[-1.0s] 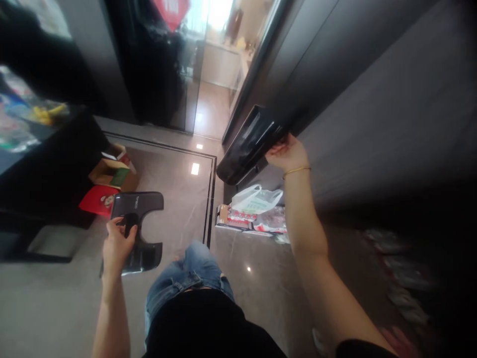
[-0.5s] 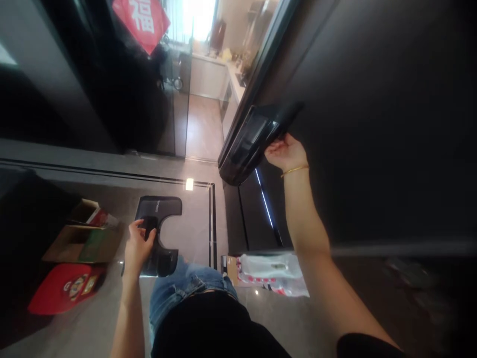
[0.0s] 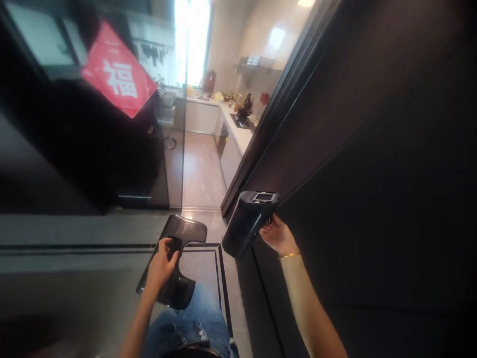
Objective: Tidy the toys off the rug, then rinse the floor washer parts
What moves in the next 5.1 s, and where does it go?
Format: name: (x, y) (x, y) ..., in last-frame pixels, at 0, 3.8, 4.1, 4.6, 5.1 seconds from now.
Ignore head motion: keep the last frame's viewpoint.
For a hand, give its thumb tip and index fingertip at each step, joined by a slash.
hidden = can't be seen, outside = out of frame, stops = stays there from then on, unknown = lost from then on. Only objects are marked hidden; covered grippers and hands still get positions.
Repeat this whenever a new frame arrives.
flat U-shaped dark water tank: (173, 261) (184, 96) stops
tall dark dirty-water tank: (247, 224) (208, 99) (209, 102) (204, 101) (201, 104)
black tank lid with strainer insert: (261, 199) (210, 99) (209, 102) (203, 101) (201, 103)
left hand: (176, 251)/(171, 242) (197, 93)/(197, 94) (209, 95)/(208, 95) (204, 99)/(202, 99) (200, 101)/(200, 101)
right hand: (267, 207)/(272, 215) (212, 98)/(210, 99) (211, 101)/(210, 101) (205, 102)/(204, 103) (203, 107)/(201, 106)

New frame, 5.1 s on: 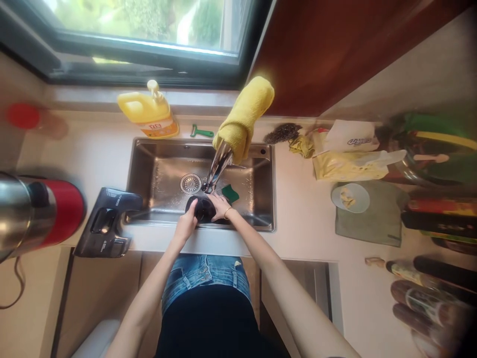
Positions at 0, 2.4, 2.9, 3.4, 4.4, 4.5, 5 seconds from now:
tall dark dirty-water tank: (204, 208) hidden (209, 194) (212, 190) hidden hidden hidden
black tank lid with strainer insert: (200, 208) (145, 215) (145, 216) (149, 221) outside outside outside
left hand: (192, 219)/(194, 201) (130, 228)/(96, 209) (128, 230)/(90, 213) (129, 236)/(91, 221) outside outside outside

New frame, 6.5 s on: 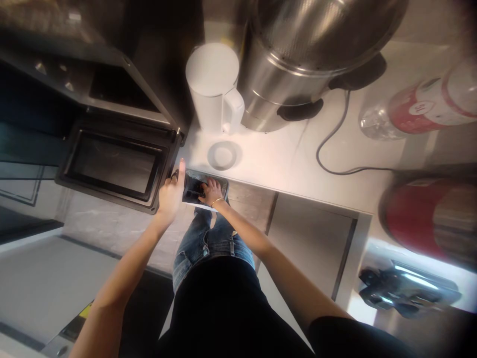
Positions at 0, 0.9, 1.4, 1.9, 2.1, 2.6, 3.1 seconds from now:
left hand: (175, 184)/(179, 160) (183, 189)/(190, 167) (181, 189)/(189, 167) (182, 190)/(191, 168) (180, 189)/(189, 168) (176, 190)/(185, 168) (180, 191)/(189, 171)
right hand: (200, 198)/(201, 186) (206, 194)/(204, 194) (204, 190)/(202, 186) (206, 190)/(207, 188) (212, 184)/(209, 182) (211, 194)/(208, 187) (204, 190)/(203, 183)

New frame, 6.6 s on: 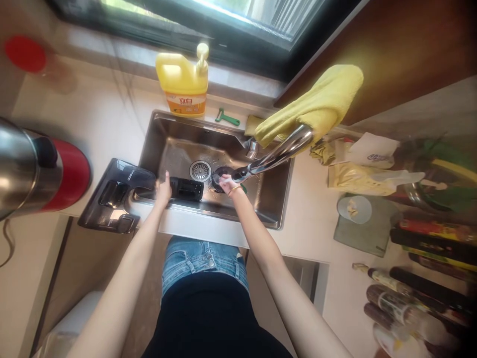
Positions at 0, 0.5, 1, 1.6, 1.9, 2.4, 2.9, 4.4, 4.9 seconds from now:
black tank lid with strainer insert: (186, 189) (191, 186) (194, 187) (195, 188) (196, 186) (193, 186) (194, 171) (191, 174) (189, 176)
chrome pull-out faucet spray head: (241, 173) (241, 176) (231, 164) (217, 172) (216, 172) (215, 171) (211, 163) stops
left hand: (169, 188)/(165, 172) (176, 188)/(166, 178) (177, 190)/(168, 178) (178, 190)/(169, 179) (179, 184)/(171, 173) (178, 186)/(171, 173) (180, 175)/(180, 159) (176, 172)/(172, 149) (172, 174)/(167, 153)

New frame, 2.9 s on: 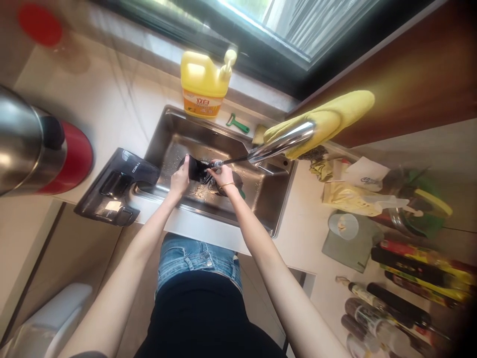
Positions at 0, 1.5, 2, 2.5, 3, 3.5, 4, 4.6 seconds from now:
black tank lid with strainer insert: (198, 170) (197, 174) (194, 175) (191, 175) (191, 176) (189, 174) (191, 175) (193, 176)
left hand: (184, 173)/(186, 157) (182, 170)/(181, 146) (177, 171)/(175, 149) (174, 172)/(171, 151) (176, 174)/(174, 155) (176, 173)/(169, 154) (176, 172)/(171, 152) (178, 170)/(173, 150)

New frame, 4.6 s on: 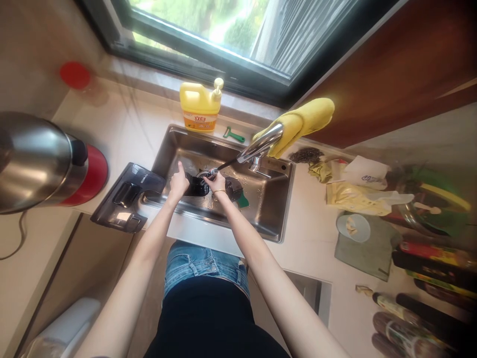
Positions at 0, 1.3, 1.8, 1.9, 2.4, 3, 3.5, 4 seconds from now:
left hand: (182, 180)/(177, 162) (185, 185)/(171, 174) (181, 188)/(169, 175) (180, 188)/(169, 175) (179, 188)/(170, 172) (180, 189)/(175, 171) (178, 180)/(166, 164) (186, 189)/(170, 184)
right hand: (204, 178)/(209, 175) (198, 179)/(202, 175) (198, 175)/(202, 172) (198, 174)/(202, 172) (198, 171)/(201, 170) (198, 174)/(201, 172) (201, 182)/(205, 179) (196, 180)/(199, 177)

